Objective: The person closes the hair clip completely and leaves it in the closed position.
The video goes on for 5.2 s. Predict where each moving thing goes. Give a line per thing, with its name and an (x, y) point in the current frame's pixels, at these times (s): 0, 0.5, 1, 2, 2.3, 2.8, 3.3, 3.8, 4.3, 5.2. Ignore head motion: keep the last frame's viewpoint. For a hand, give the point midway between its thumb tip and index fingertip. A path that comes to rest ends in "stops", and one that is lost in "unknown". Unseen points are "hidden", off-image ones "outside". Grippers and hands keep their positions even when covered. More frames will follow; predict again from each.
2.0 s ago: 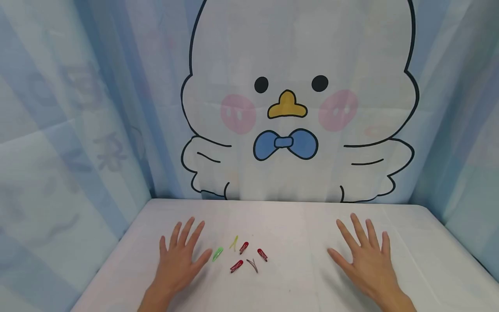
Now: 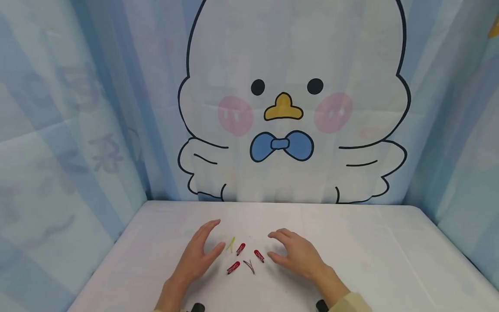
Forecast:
left hand: (224, 230) (228, 233) (232, 233) (235, 235) (240, 236) (250, 243) (258, 249) (260, 251) (261, 252) (265, 251)
right hand: (270, 243) (261, 252) (260, 258) (263, 256) (264, 255) (268, 251) (266, 253) (266, 255) (265, 254) (272, 256)

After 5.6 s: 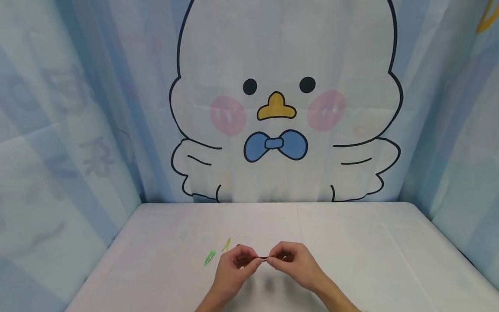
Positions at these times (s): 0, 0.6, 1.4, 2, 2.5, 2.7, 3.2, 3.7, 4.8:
red snap hair clip: (263, 257) (262, 258) (262, 259) (262, 261) (264, 259) (269, 258) (290, 250) (304, 248) (319, 254)
left hand: (262, 254) (259, 253) (260, 256) (260, 257) (260, 255) (259, 253) (253, 248) (244, 245) (246, 252)
right hand: (269, 257) (267, 257) (267, 258) (266, 260) (270, 258) (276, 255) (294, 250) (308, 247) (325, 253)

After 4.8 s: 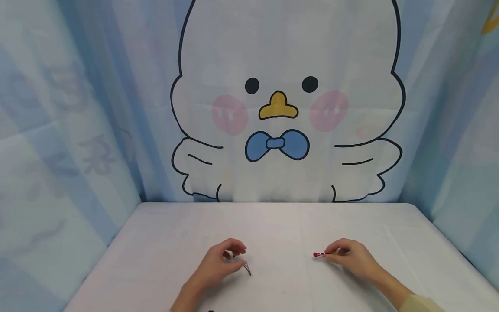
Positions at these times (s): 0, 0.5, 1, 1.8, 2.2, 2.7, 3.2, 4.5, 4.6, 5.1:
red snap hair clip: (247, 269) (247, 269) (246, 268) (248, 264) (251, 259) (255, 255) (260, 258) (270, 259) stops
left hand: (247, 252) (250, 259) (250, 263) (250, 259) (253, 254) (256, 251) (260, 252) (266, 253) stops
right hand: (326, 253) (327, 253) (327, 255) (327, 250) (321, 240) (298, 245) (280, 254) (275, 258) (276, 256) (279, 254)

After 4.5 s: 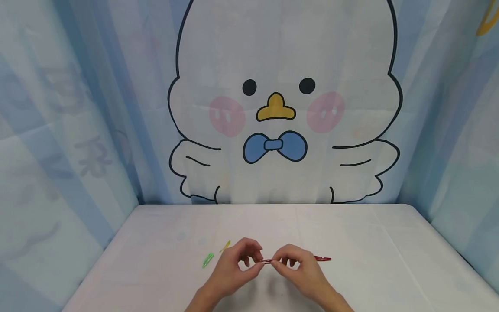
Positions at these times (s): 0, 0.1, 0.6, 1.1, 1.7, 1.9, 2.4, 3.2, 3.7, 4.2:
red snap hair clip: (267, 261) (267, 260) (268, 258) (267, 259) (267, 261) (267, 264) (266, 268) (269, 273) (270, 272) (279, 267)
left hand: (264, 255) (263, 255) (263, 255) (263, 257) (263, 258) (263, 259) (262, 263) (265, 267) (264, 266) (243, 245)
right hand: (273, 260) (274, 258) (277, 256) (274, 258) (273, 262) (274, 263) (273, 266) (274, 271) (275, 271) (286, 269)

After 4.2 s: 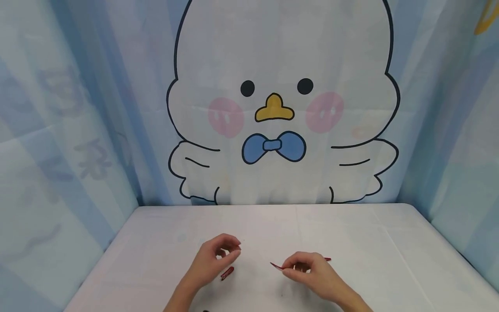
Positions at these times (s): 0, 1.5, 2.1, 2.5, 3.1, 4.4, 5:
red snap hair clip: (278, 267) (321, 267) (324, 270) (325, 272) (326, 273) hidden (327, 272)
green snap hair clip: (207, 261) (207, 261) (208, 259) (209, 258) (208, 258) (227, 249) (248, 256)
left hand: (242, 245) (211, 248) (210, 256) (209, 258) (209, 258) (229, 248) (250, 255)
right hand: (285, 269) (326, 268) (330, 272) (330, 272) (331, 271) (295, 251) (274, 254)

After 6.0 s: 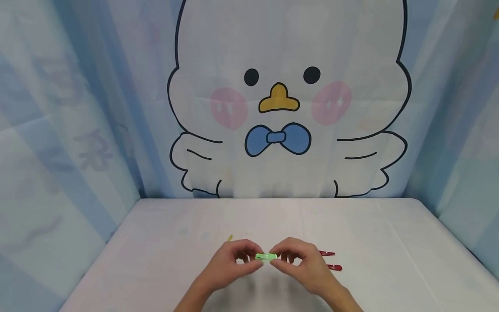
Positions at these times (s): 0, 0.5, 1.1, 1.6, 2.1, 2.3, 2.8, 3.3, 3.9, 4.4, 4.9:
green snap hair clip: (266, 257) (268, 257) (269, 255) (269, 253) (270, 252) (271, 253) (271, 252) (280, 246) (302, 269) (320, 276) (331, 274)
left hand: (264, 256) (262, 253) (263, 252) (264, 250) (265, 249) (265, 249) (265, 248) (257, 239) (231, 232) (227, 234) (229, 239)
right hand: (273, 257) (273, 255) (273, 257) (274, 254) (272, 253) (273, 253) (274, 252) (284, 248) (306, 270) (323, 275) (334, 274)

